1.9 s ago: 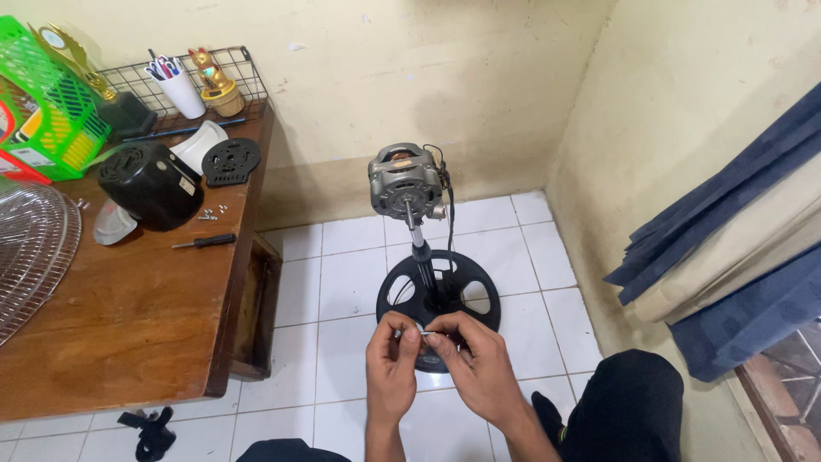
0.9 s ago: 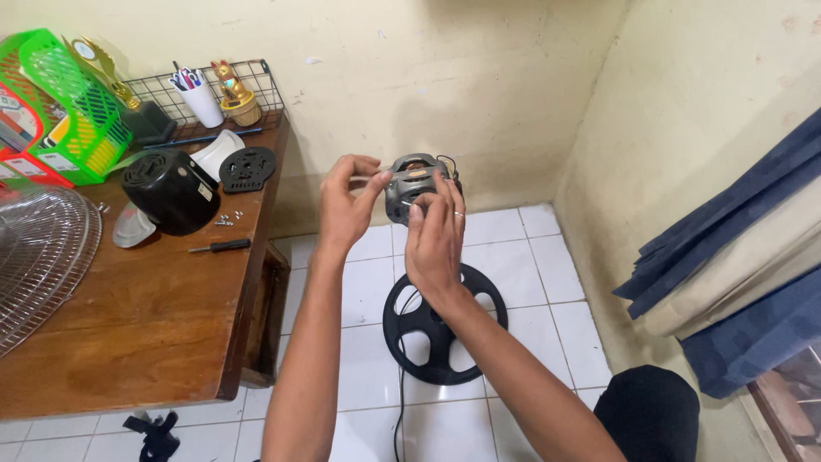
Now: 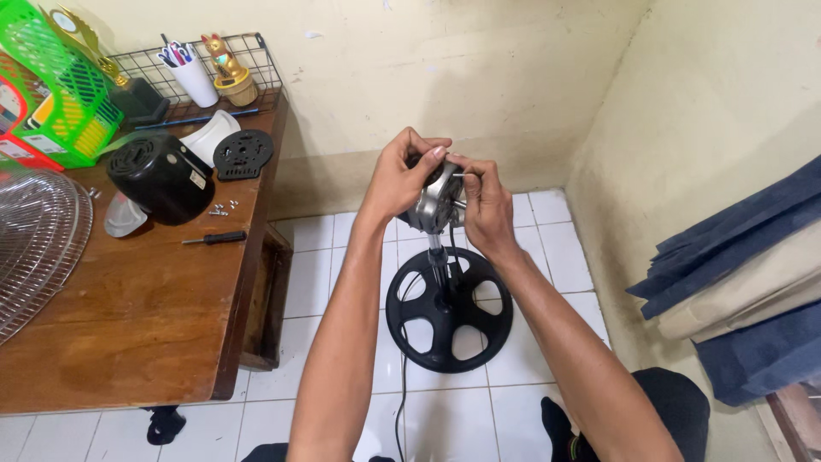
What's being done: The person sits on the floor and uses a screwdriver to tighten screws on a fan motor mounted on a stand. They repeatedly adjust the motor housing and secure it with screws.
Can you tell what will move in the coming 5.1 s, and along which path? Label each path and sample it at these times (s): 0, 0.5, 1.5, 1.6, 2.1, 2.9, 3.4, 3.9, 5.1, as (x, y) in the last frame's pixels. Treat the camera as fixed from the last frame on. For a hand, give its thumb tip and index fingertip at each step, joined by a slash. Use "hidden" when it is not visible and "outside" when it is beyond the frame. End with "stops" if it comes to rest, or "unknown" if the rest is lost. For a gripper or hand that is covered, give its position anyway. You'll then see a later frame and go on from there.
long silver screw: (459, 175) (453, 152) (458, 239) (456, 239) (449, 225) (447, 226) hidden hidden hidden
right hand: (467, 171)/(467, 172) (466, 145)/(462, 148) (461, 246)/(462, 237) (461, 243)/(461, 235) (457, 226)/(462, 222) (450, 227)/(453, 222) (443, 235)/(442, 223) (434, 249)/(436, 227) (446, 228)/(437, 180)

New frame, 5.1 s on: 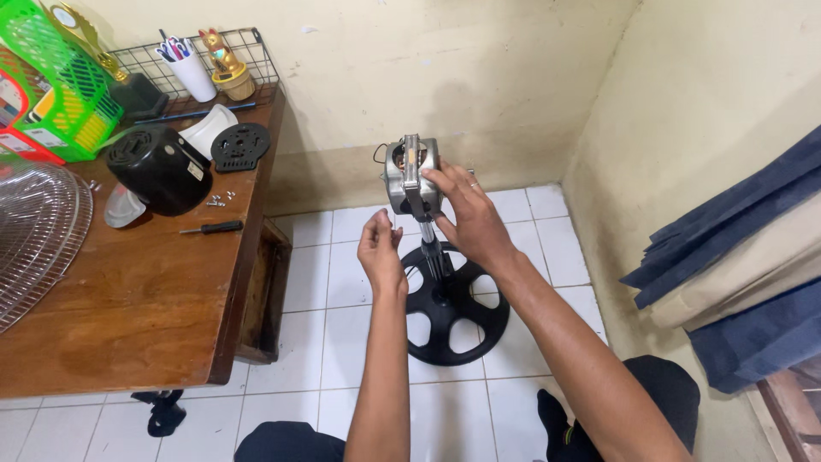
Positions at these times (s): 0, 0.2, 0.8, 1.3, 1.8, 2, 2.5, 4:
left hand: (381, 215)/(388, 212) (400, 221)/(400, 214) (411, 221)/(406, 218) stops

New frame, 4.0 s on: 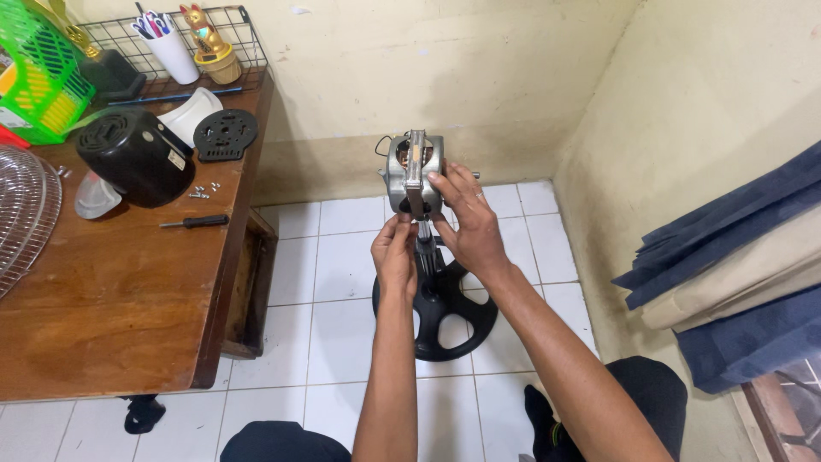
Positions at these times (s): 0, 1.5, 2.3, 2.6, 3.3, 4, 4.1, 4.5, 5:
left hand: (406, 218)/(409, 214) (405, 216)/(409, 213) (402, 221)/(409, 215) (408, 221)/(410, 218) (400, 214)/(408, 214) (404, 214)/(411, 213) (405, 214)/(411, 216) (390, 224)/(394, 223) (344, 253)/(322, 227)
right hand: (433, 217)/(432, 173) (433, 215)/(430, 173) (433, 213)/(430, 173) (432, 215)/(431, 174) (434, 214)/(430, 174) (432, 213)/(431, 173) (432, 213)/(431, 174) (441, 212)/(432, 169) (425, 246)/(429, 203)

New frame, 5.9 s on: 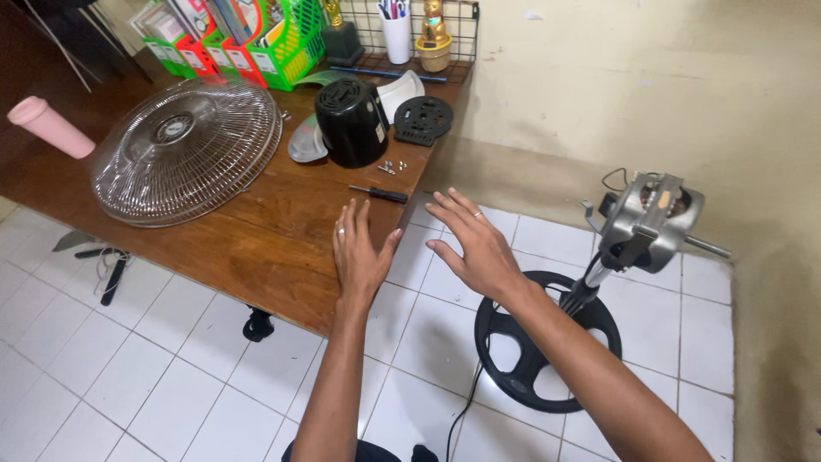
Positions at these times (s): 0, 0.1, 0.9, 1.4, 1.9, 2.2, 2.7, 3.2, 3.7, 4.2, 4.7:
black-handled screwdriver: (381, 194) (381, 194) (378, 189) (456, 253) (592, 339) (642, 351) (686, 320) (684, 312) (677, 306) stops
left hand: (399, 232)/(364, 201) (395, 232)/(362, 202) (391, 230)/(365, 202) (388, 229)/(364, 209) (478, 253)/(470, 237) (593, 252)/(559, 224) (598, 242)/(585, 227) (598, 252)/(585, 241) stops
right hand: (429, 246)/(430, 208) (416, 236)/(415, 200) (393, 206)/(394, 189) (467, 273)/(461, 261) (621, 371)/(598, 345) (673, 377)/(649, 363) (692, 335)/(691, 323) (685, 322)/(686, 310) (679, 316)/(678, 306) (684, 304)/(667, 312) (674, 317)/(682, 307)

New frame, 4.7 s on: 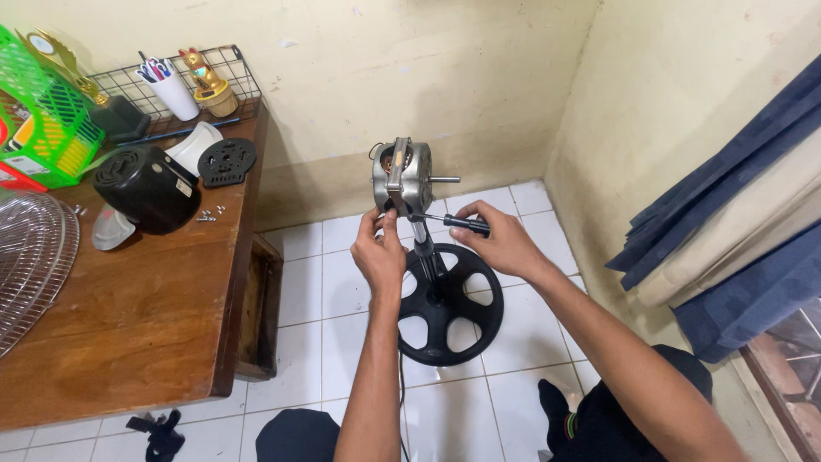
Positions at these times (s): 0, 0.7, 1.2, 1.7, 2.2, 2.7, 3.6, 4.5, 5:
left hand: (392, 210)/(384, 208) (393, 210)/(384, 207) (392, 211)/(383, 209) (391, 212)/(382, 210) (391, 213)/(384, 211) (391, 214)/(385, 209) (392, 221)/(384, 218) (399, 160)/(391, 140) (400, 161)/(388, 142)
right hand: (457, 231)/(465, 221) (448, 221)/(458, 212) (447, 212)/(461, 220) (441, 221)/(457, 221) (439, 230)/(457, 219) (438, 226)/(451, 213) (442, 216)/(449, 221) (438, 219)/(445, 214) (437, 221)/(450, 219)

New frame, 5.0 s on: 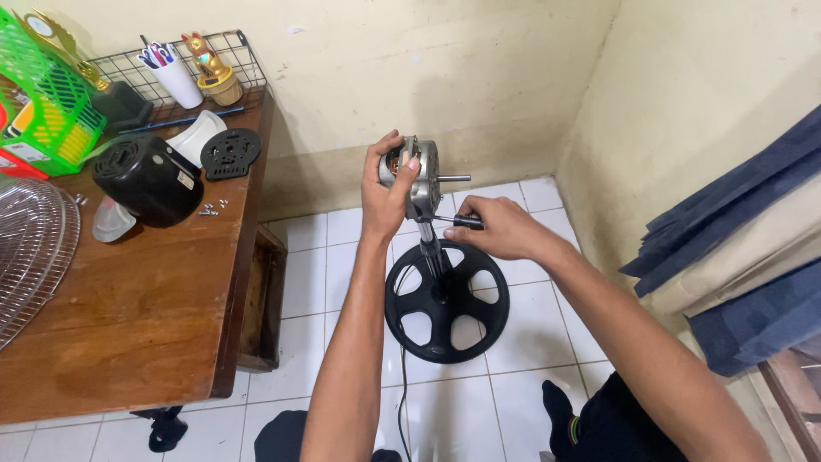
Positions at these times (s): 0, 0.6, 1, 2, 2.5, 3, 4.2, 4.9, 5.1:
right hand: (450, 225)/(464, 223) (447, 220)/(477, 227) (446, 221)/(474, 228) (442, 222)/(481, 235) (448, 223)/(466, 237) (449, 227)/(475, 223) (448, 224)/(477, 223) (449, 228)/(470, 215) (447, 228)/(474, 223)

